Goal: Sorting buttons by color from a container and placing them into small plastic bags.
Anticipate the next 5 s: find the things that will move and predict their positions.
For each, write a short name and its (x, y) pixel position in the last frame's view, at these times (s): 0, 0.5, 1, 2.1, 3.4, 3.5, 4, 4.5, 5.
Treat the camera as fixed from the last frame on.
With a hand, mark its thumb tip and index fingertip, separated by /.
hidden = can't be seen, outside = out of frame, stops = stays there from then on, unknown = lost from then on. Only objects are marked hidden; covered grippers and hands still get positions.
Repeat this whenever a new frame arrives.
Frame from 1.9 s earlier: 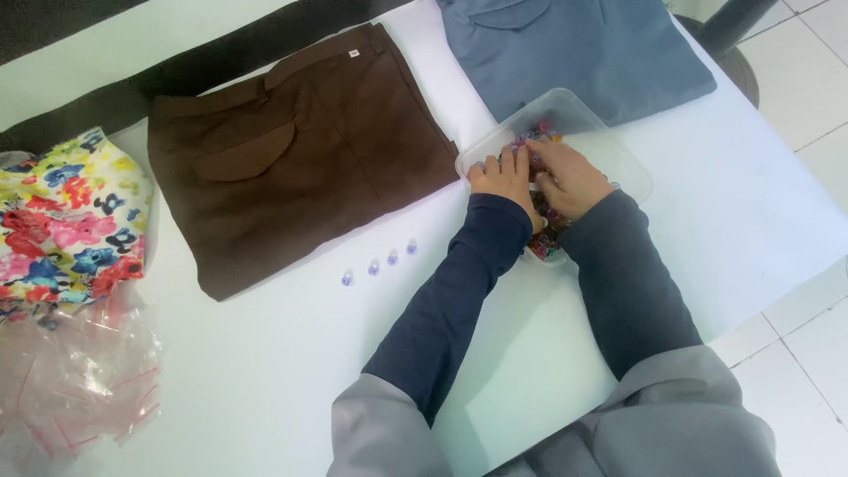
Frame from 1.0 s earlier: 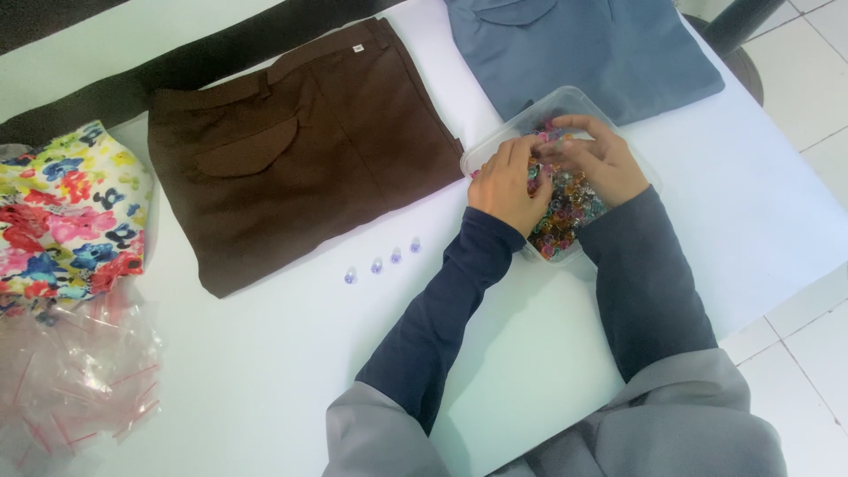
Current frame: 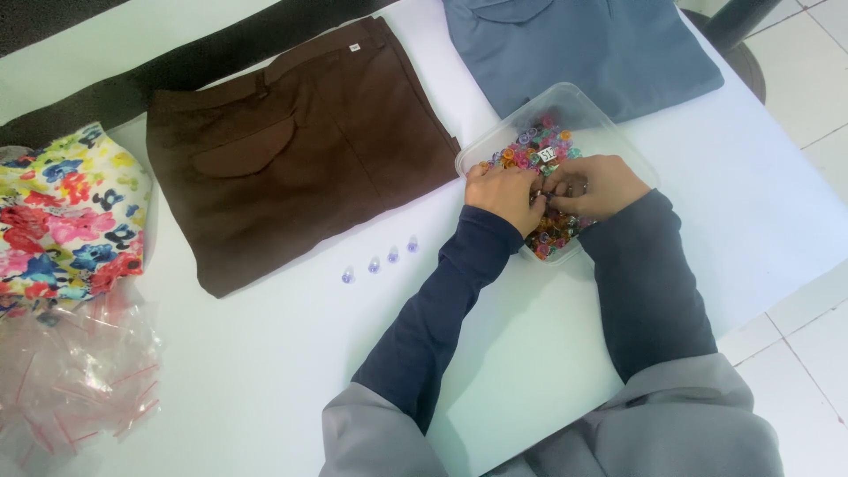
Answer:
purple button: hidden hidden (443, 239) (325, 284) stops
left hand: (539, 195)/(534, 193) (533, 165)/(538, 141) (438, 241)/(440, 234) (328, 291)/(328, 279) (331, 292)/(323, 269) (337, 296)/(336, 278) (507, 223)/(510, 208) (511, 198)/(508, 198) (498, 197)/(503, 184)
right hand: (550, 202)/(550, 187) (542, 154)/(541, 149) (449, 241)/(446, 230) (407, 252)/(401, 237) (412, 248)/(403, 234) (408, 255)/(397, 251) (560, 166)/(546, 157) (538, 189)/(527, 178) (504, 193)/(509, 164)

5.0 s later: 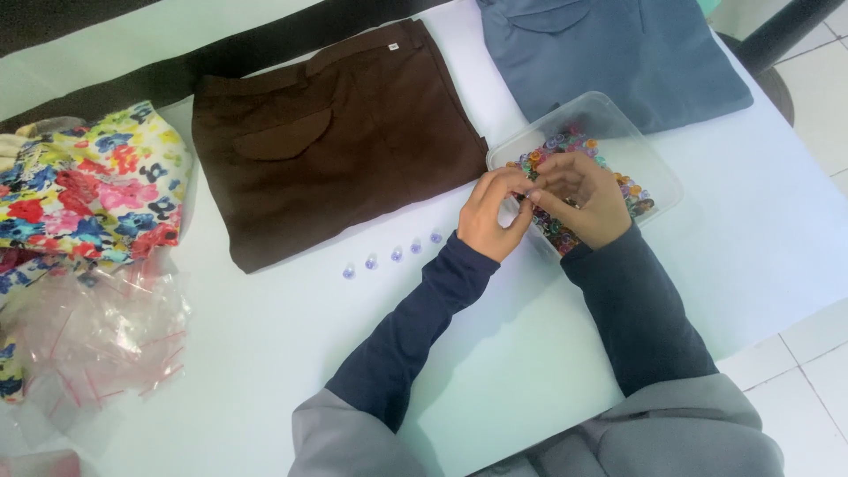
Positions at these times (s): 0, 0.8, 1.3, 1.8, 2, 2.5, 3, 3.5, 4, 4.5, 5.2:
purple button: (526, 195) (433, 273) (434, 275) (431, 269) (431, 269) (431, 269) hidden hidden hidden hidden (424, 270)
purple button: hidden hidden hidden hidden hidden hidden (560, 189) (485, 239) (392, 285) stops
left hand: (526, 197)/(533, 184) (428, 281)/(430, 276) (424, 279)/(428, 267) (544, 238)/(546, 223) (544, 216)/(536, 220) (539, 215)/(533, 216) (558, 192)/(551, 190) (482, 240)/(486, 239) (391, 291)/(389, 289) (400, 297)/(390, 284) (352, 291)/(337, 275)
right hand: (532, 194)/(539, 167) (436, 280)/(431, 267) (439, 277)/(434, 262) (564, 201)/(562, 189) (552, 226)/(555, 208) (551, 222)/(559, 216) (558, 193)/(569, 186) (497, 241)/(496, 227) (396, 288)/(391, 285) (418, 267)/(410, 263) (425, 275)/(422, 264)

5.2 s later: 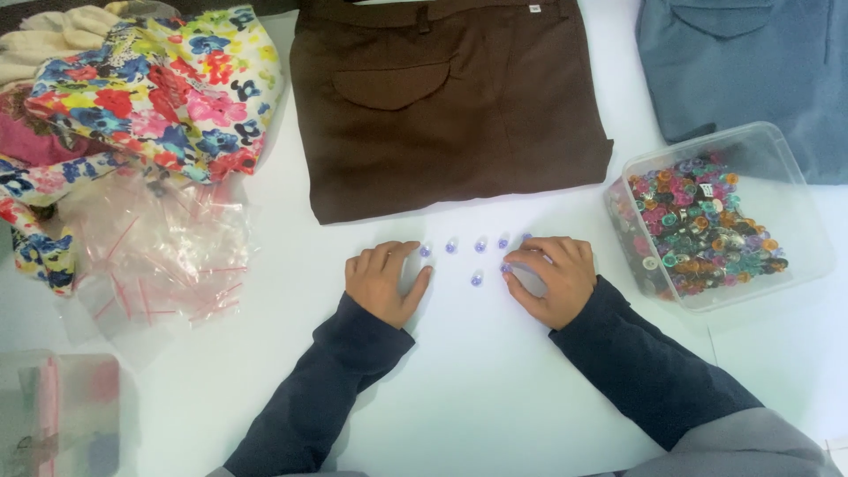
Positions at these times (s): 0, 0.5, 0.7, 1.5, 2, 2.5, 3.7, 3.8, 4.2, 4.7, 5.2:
small clear zip bag: hidden hidden hidden hidden hidden hidden (225, 287) (235, 273) (317, 309) (428, 260) (447, 259)
purple button: (425, 250) (425, 251) (424, 253) (403, 264) stops
left hand: (426, 271)/(414, 249) (424, 259)/(417, 250) (424, 261)/(416, 250) (305, 338)/(258, 310) (217, 275)/(175, 244) (203, 269)/(205, 254) (226, 294)/(213, 293) (251, 296)/(244, 295) (350, 334)/(348, 311) (473, 286)/(471, 271) (476, 277)/(460, 238)
right hand: (508, 273)/(508, 261) (520, 243)/(519, 229) (518, 243)/(519, 229) (338, 343)/(321, 298) (214, 258)/(184, 226) (224, 251)/(224, 245) (231, 263)/(238, 250) (249, 285)/(244, 284) (349, 323)/(331, 301) (462, 289)/(455, 272) (474, 270)/(483, 257)

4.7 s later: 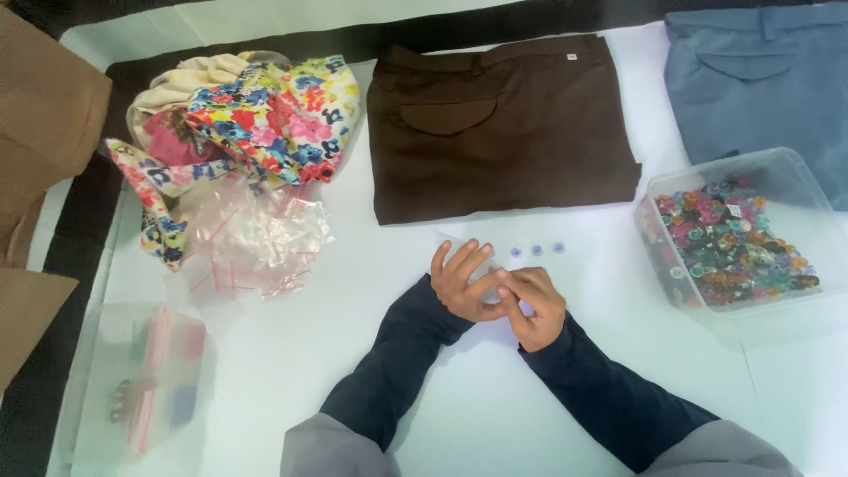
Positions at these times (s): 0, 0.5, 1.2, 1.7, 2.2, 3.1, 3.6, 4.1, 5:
small clear zip bag: (472, 258) (487, 260) (484, 265) (486, 269) (488, 270) (482, 269) (410, 222) (405, 221) (465, 271)
left hand: (509, 285)/(508, 268) (513, 279)/(500, 240) (504, 268)/(498, 242) (512, 276)/(503, 248) (508, 276)/(501, 250) (505, 269)/(494, 250) (439, 233)/(389, 204) (436, 228)/(385, 202) (495, 288)/(476, 248)
right hand: (500, 286)/(494, 269) (511, 271)/(519, 259) (502, 274)/(509, 260) (501, 277)/(499, 265) (492, 292)/(495, 261) (488, 308)/(487, 268) (468, 299)/(459, 272) (442, 294)/(432, 288) (497, 290)/(491, 270)

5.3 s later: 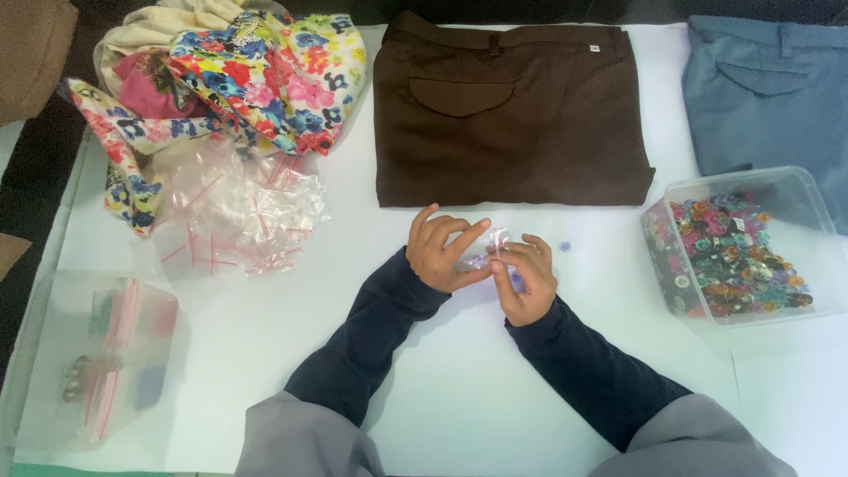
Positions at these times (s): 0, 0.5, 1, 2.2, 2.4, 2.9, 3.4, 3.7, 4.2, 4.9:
small clear zip bag: (482, 250) (507, 226) (492, 231) (484, 232) (490, 232) (494, 239) (498, 238) stops
purple button: (477, 262) (511, 241) (489, 239) (473, 235) (479, 235) (487, 235) (482, 237) (472, 231) stops
left hand: (499, 257)/(489, 224) (453, 250)/(470, 218) (458, 216)/(466, 219) (446, 214)/(460, 215) (444, 218)/(454, 205) (468, 234)/(465, 238) (469, 225)/(463, 222) (461, 218)/(461, 217) (469, 226)/(465, 221) (467, 222)/(461, 220)
right hand: (494, 258)/(489, 262) (536, 243)/(521, 244) (522, 247)/(509, 249) (520, 250)/(507, 241) (526, 252)/(511, 238) (539, 260)/(519, 252) (543, 251)/(523, 248) (533, 247)/(518, 244) (537, 247)/(520, 244) (538, 244)/(524, 237)

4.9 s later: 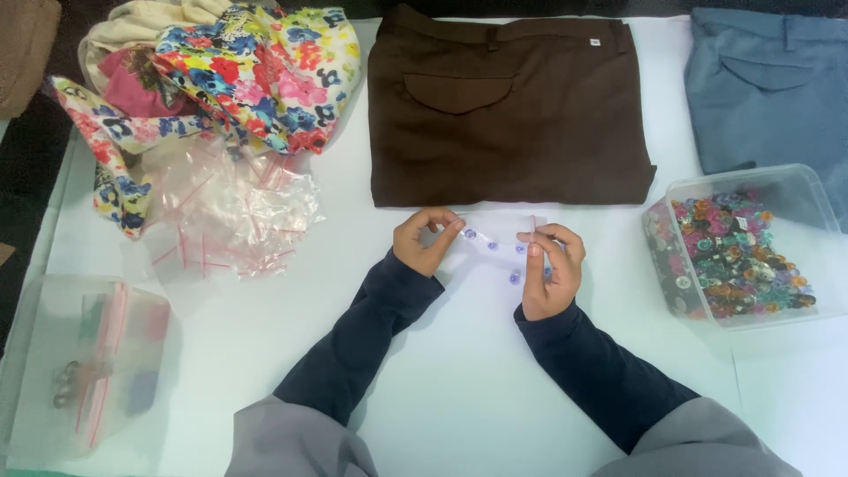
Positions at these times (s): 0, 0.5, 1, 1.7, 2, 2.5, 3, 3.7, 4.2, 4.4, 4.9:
small clear zip bag: (496, 233) (479, 252) (474, 253) (467, 252) (475, 261) (415, 226) (478, 262) (465, 243) (478, 256) (491, 273) (466, 251)
purple button: (492, 245) (492, 245) (502, 247) (518, 249) hidden hidden hidden hidden hidden hidden hidden
purple button: (521, 248) (521, 248) (521, 248) (521, 248) (521, 248) (521, 248) (521, 248) (521, 248) (520, 267) (528, 276) hidden
left hand: (463, 221)/(457, 220) (500, 258)/(486, 223) (492, 253)/(486, 220) (498, 270)/(479, 218) (504, 281)/(490, 229) (441, 235)/(404, 197) (508, 287)/(498, 235) (488, 264)/(467, 212) (508, 280)/(486, 222) (516, 298)/(511, 246) (490, 267)/(471, 219)
right hand: (536, 244)/(521, 237) (500, 254)/(491, 250) (490, 258)/(484, 256) (517, 252)/(520, 246) (505, 266)/(501, 256) (517, 266)/(514, 254) (523, 269)/(530, 271) (522, 269)/(515, 250) (519, 268)/(524, 259) (525, 277)/(534, 270) (528, 257)/(541, 233)

